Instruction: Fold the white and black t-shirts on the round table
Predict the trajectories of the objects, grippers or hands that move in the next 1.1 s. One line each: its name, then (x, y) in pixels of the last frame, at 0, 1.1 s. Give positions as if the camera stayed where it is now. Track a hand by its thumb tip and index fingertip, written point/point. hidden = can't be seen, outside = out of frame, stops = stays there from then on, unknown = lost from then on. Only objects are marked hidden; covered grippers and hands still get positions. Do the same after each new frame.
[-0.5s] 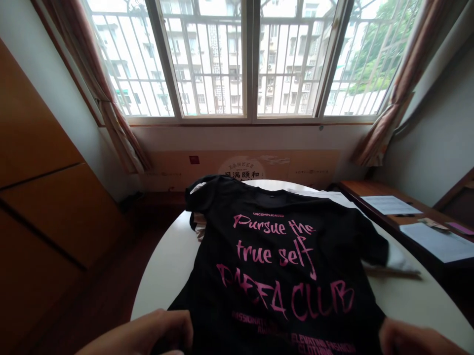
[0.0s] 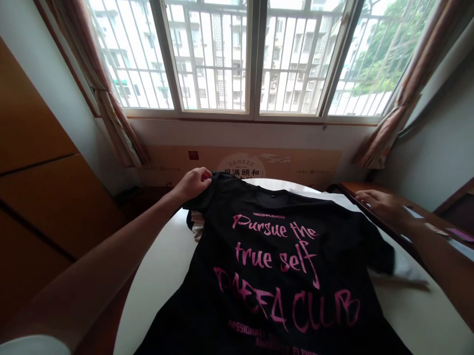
black t-shirt with pink lettering: (278, 279) (281, 248)

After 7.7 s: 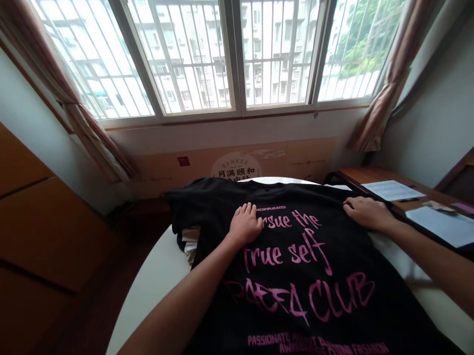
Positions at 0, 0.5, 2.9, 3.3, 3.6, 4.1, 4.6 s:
black t-shirt with pink lettering: (290, 276) (295, 280) (292, 275) (292, 275) (292, 277) (294, 282) (296, 287)
left hand: (262, 218)/(255, 206) (261, 219)/(254, 207) (266, 219)/(255, 206) (267, 218)/(258, 207) (284, 251)/(285, 235) unknown
right hand: (342, 204)/(341, 202) (287, 190)/(284, 189) unknown

